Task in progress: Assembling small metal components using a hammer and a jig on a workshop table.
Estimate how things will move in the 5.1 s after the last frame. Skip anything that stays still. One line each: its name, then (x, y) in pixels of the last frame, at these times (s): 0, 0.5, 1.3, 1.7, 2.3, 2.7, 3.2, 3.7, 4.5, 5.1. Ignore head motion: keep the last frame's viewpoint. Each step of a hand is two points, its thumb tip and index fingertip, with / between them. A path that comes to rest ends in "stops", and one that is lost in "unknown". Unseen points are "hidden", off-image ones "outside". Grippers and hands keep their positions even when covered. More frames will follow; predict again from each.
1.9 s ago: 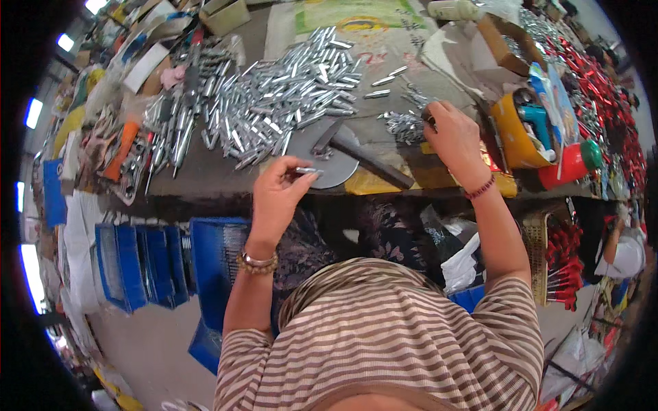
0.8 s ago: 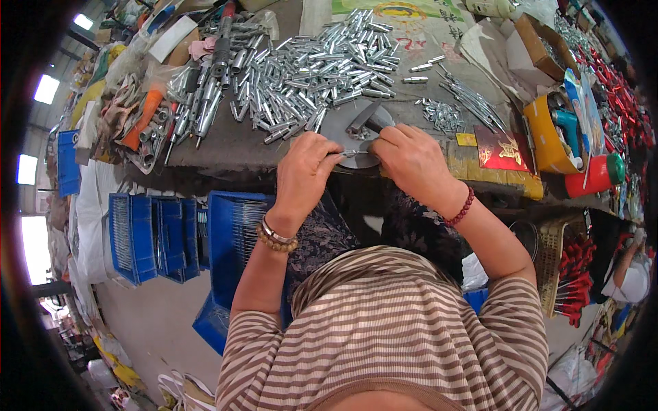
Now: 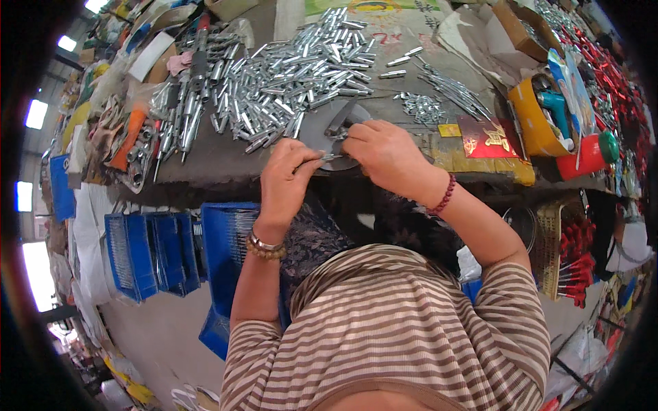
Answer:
hammer: (350, 121) (350, 121) (350, 121) (350, 121) (350, 121) (368, 125) (358, 149) (357, 141) (364, 125) (370, 125)
thin metal rod: (337, 156) (349, 155) (355, 152) (340, 156) (350, 153) (357, 151) (348, 153) (355, 152) stops
right hand: (360, 159)/(353, 153) (423, 124)/(424, 121) (379, 128)/(370, 119) (338, 145)/(326, 124) (333, 159)/(319, 145) (393, 138)/(392, 117) (389, 168)/(375, 153) (392, 167)/(376, 154) (384, 139)/(376, 125) (392, 139)/(388, 124)

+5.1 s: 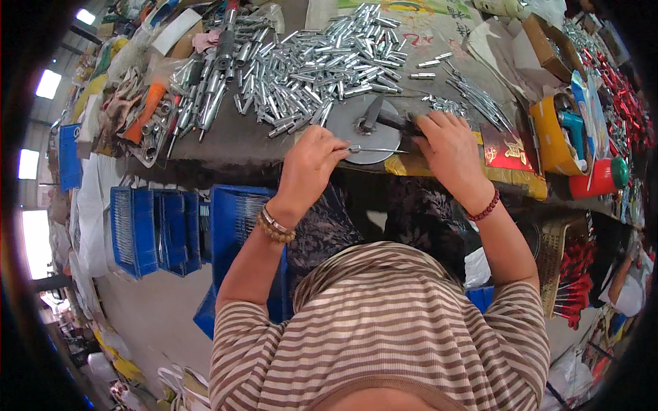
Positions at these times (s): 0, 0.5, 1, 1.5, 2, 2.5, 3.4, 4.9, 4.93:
chrome socket: (351, 149) (351, 151) (350, 153) (253, 211) hidden hidden hidden hidden hidden
thin metal rod: (385, 151) (377, 167) (367, 185) (279, 227) hidden hidden hidden hidden hidden
left hand: (342, 155)/(345, 145) (342, 155)/(343, 139) (353, 166)/(336, 142) (260, 214)/(246, 212) (256, 227)/(248, 228) (226, 177)/(224, 177) (347, 137)/(344, 125) (345, 155)/(344, 147) (345, 155)/(344, 146)
right hand: (419, 140)/(416, 125) (396, 182)/(399, 171) (373, 207)/(371, 195) (421, 147)/(415, 131) (432, 144)/(425, 131) (408, 160)/(403, 151) (484, 117)/(485, 108) (394, 152)/(392, 149) (392, 152)/(390, 149)

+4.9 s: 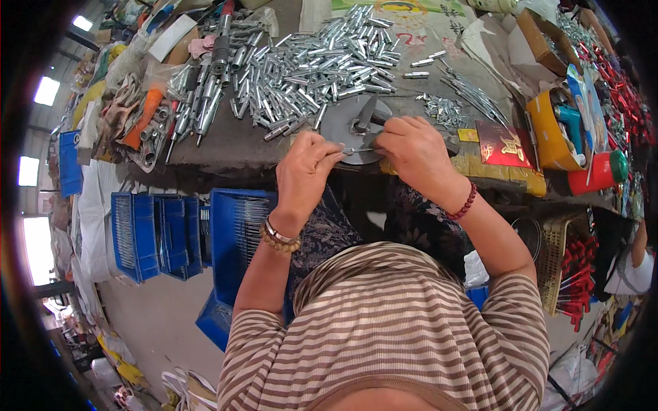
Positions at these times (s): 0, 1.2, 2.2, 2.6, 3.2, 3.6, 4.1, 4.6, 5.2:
hammer: (382, 120) (382, 120) (382, 120) (389, 120) (382, 139) (397, 127) (375, 151) (387, 125) (387, 125)
thin metal rod: (365, 150) (372, 150) (376, 150) (377, 149) (372, 149) (381, 147) (387, 144) (369, 155) (357, 192)
left hand: (339, 156)/(338, 148) (339, 157)/(338, 150) (339, 157)/(337, 150) (339, 157)/(338, 149) (338, 158)/(338, 151) (339, 158)/(337, 152) (341, 156)/(339, 149) (341, 160)/(340, 151) (346, 173)/(325, 149)
right hand: (386, 152)/(384, 149) (384, 126)/(388, 119) (366, 153)/(360, 146) (410, 139)/(404, 120) (407, 161)/(391, 151) (410, 155)/(396, 139) (400, 165)/(390, 156) (392, 156)/(390, 146) (363, 210)/(364, 191)

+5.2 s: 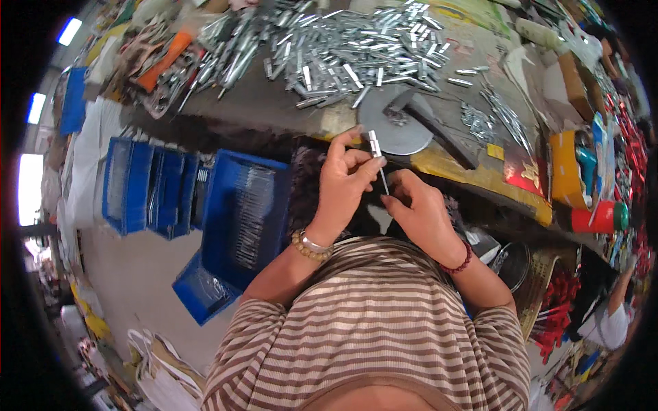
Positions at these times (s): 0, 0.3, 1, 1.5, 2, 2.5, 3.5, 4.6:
chrome socket: (374, 144) (279, 154) hidden hidden hidden hidden hidden hidden
thin metal rod: (385, 181) (302, 186) hidden hidden hidden hidden hidden hidden
chrome socket: hidden hidden hidden hidden (304, 100) (333, 113) (374, 132) (380, 136)
thin metal rod: hidden hidden hidden hidden hidden hidden (402, 139) (415, 145)
left hand: (379, 160)/(361, 130) (285, 166)/(270, 154) (252, 203)/(240, 204) (239, 179)/(230, 179) (307, 111)/(302, 88) (335, 114)/(334, 93) (375, 138)/(375, 125) (377, 141)/(378, 132)
right hand: (386, 201)/(391, 182) (423, 172)/(423, 149) (434, 165)/(431, 150) (421, 171)/(420, 166) (448, 175)/(454, 161) (510, 130)/(508, 121) (418, 150)/(422, 143) (462, 128)/(465, 120)

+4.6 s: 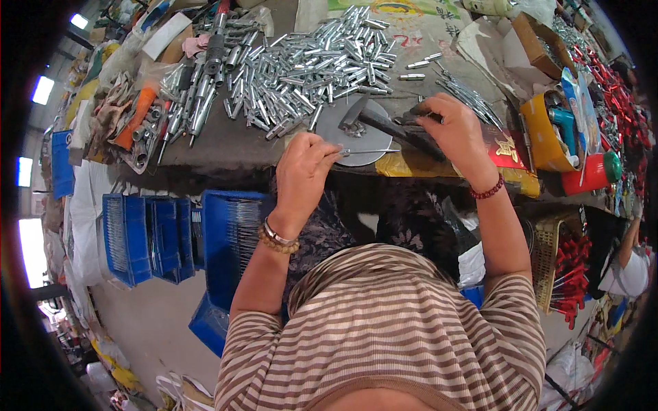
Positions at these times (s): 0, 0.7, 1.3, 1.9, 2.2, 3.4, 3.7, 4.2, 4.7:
chrome socket: (338, 152) (340, 152) (340, 151) (341, 151) (341, 151) (352, 163) (341, 149) (327, 158) (249, 246)
thin metal rod: (374, 151) (374, 151) (352, 152) (376, 148) (374, 148) (372, 171) (360, 175) (345, 190) (271, 253)
left hand: (337, 157)/(335, 149) (334, 156)/(334, 148) (338, 157)/(333, 151) (334, 156)/(335, 146) (333, 156)/(335, 146) (344, 163)/(343, 152) (333, 161)/(326, 144) (330, 176)/(308, 153) (253, 243)/(242, 243)
right hand: (418, 122)/(419, 113) (380, 128)/(384, 118) (359, 149)/(356, 140) (409, 144)/(406, 126) (414, 159)/(410, 142) (387, 183)/(395, 174) (368, 194)/(376, 182) (356, 207)/(357, 190) (388, 158)/(384, 138)

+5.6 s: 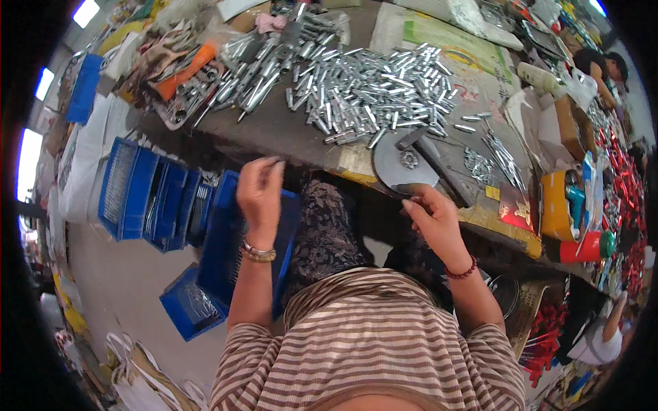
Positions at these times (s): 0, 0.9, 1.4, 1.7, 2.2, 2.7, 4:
chrome socket: hidden (370, 143) (394, 170) (404, 178) (380, 178) stops
thin metal rod: hidden hidden (466, 164) (427, 183) (406, 183) stops
left hand: (277, 168)/(271, 161) (361, 150)/(367, 131) (384, 177)/(392, 165) (390, 181)/(390, 172) (382, 184)/(380, 175) (381, 182)/(380, 172) (377, 181)/(379, 173)
right hand: (406, 204)/(405, 197) (502, 176)/(500, 164) (469, 170)/(474, 165) (434, 189)/(438, 182) (423, 192)/(425, 187) (423, 193)/(423, 186) (478, 182)/(485, 179)

